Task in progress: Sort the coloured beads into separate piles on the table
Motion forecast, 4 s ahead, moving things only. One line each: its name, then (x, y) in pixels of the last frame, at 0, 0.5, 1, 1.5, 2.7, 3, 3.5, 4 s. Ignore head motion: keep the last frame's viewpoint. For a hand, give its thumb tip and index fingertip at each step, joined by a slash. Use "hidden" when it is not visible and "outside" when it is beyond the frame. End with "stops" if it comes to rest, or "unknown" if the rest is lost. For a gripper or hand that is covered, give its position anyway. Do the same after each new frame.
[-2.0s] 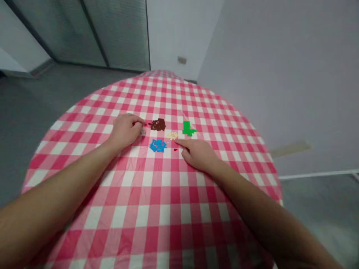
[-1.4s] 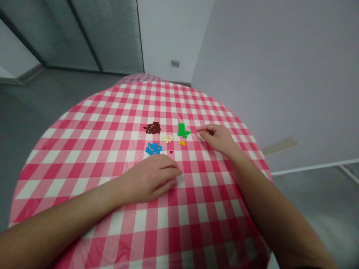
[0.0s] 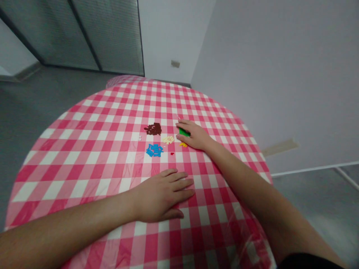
pile of green beads: (184, 133) (184, 134) (187, 134) (191, 135) (222, 137) (228, 137) (232, 136) (231, 135)
right hand: (177, 136)/(174, 124) (176, 135)/(172, 129) (177, 135)/(173, 133) (183, 136)/(178, 134) (211, 136)/(208, 133) (217, 136)/(215, 133) (222, 134)/(220, 132) (222, 133)/(220, 132)

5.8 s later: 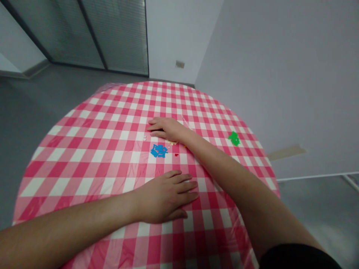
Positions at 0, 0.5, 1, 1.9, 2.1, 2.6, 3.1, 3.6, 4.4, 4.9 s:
pile of brown beads: (158, 130) (159, 131) (164, 129) (163, 128) (163, 128) (164, 127) (164, 127) (163, 127) (165, 131) (169, 129)
right hand: (151, 134)/(146, 134) (152, 134)/(148, 136) (157, 133)/(154, 134) (167, 134)/(163, 115) (166, 134)/(161, 116) (164, 133)/(156, 115) (163, 134)/(154, 117) (157, 131)/(149, 122) (158, 135)/(152, 135) (162, 132)/(156, 131)

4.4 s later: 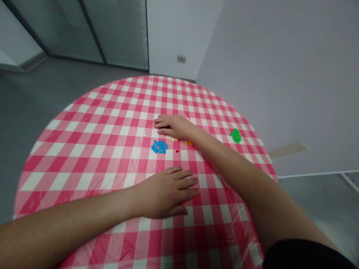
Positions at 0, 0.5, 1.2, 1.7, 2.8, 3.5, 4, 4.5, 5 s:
pile of brown beads: (165, 127) (170, 125) (185, 125) (200, 127) (216, 130) stops
right hand: (159, 131)/(153, 131) (163, 128)/(157, 127) (176, 125)/(170, 126) (192, 126)/(186, 127) (173, 128)/(171, 131) (171, 125)/(169, 128) (156, 125)/(152, 127) unknown

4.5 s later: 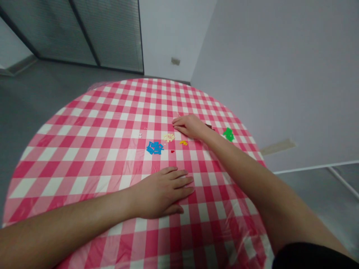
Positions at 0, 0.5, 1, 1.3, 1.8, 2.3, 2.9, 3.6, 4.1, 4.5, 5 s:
pile of green beads: (229, 134) (229, 134) (229, 134) (229, 134) (231, 129) (230, 127) (232, 131) stops
pile of brown beads: (209, 126) (209, 126) (209, 126) (209, 126) (209, 126) (209, 126) (212, 125) (215, 125) (218, 124) stops

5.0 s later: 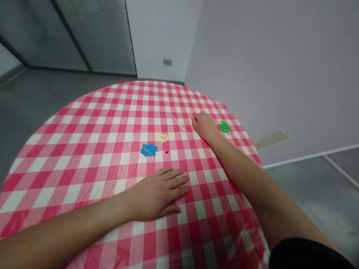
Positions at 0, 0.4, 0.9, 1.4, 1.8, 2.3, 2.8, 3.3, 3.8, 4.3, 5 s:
right hand: (194, 118)/(194, 122) (193, 115)/(195, 118) (180, 131)/(179, 132) (191, 129)/(191, 132) (194, 120)/(199, 111) (199, 125)/(201, 124) (193, 124)/(193, 126) (165, 154)/(165, 156) (191, 134)/(189, 137) (197, 125)/(196, 127) (159, 143)/(151, 138)

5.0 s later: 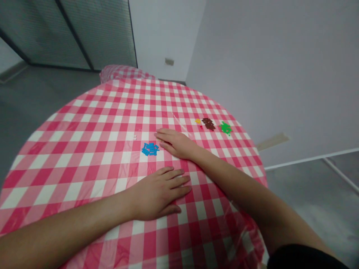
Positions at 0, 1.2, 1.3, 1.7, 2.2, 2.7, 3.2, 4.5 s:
pile of blue beads: (150, 149) (150, 149) (150, 149) (150, 149) (149, 153) hidden hidden (207, 141)
right hand: (160, 143)/(152, 138) (218, 141)/(213, 142) (220, 141)/(215, 143) (210, 144)/(205, 141) (142, 159)/(134, 148) (159, 154)/(155, 156) (192, 148)/(185, 148) (223, 138)/(223, 142)

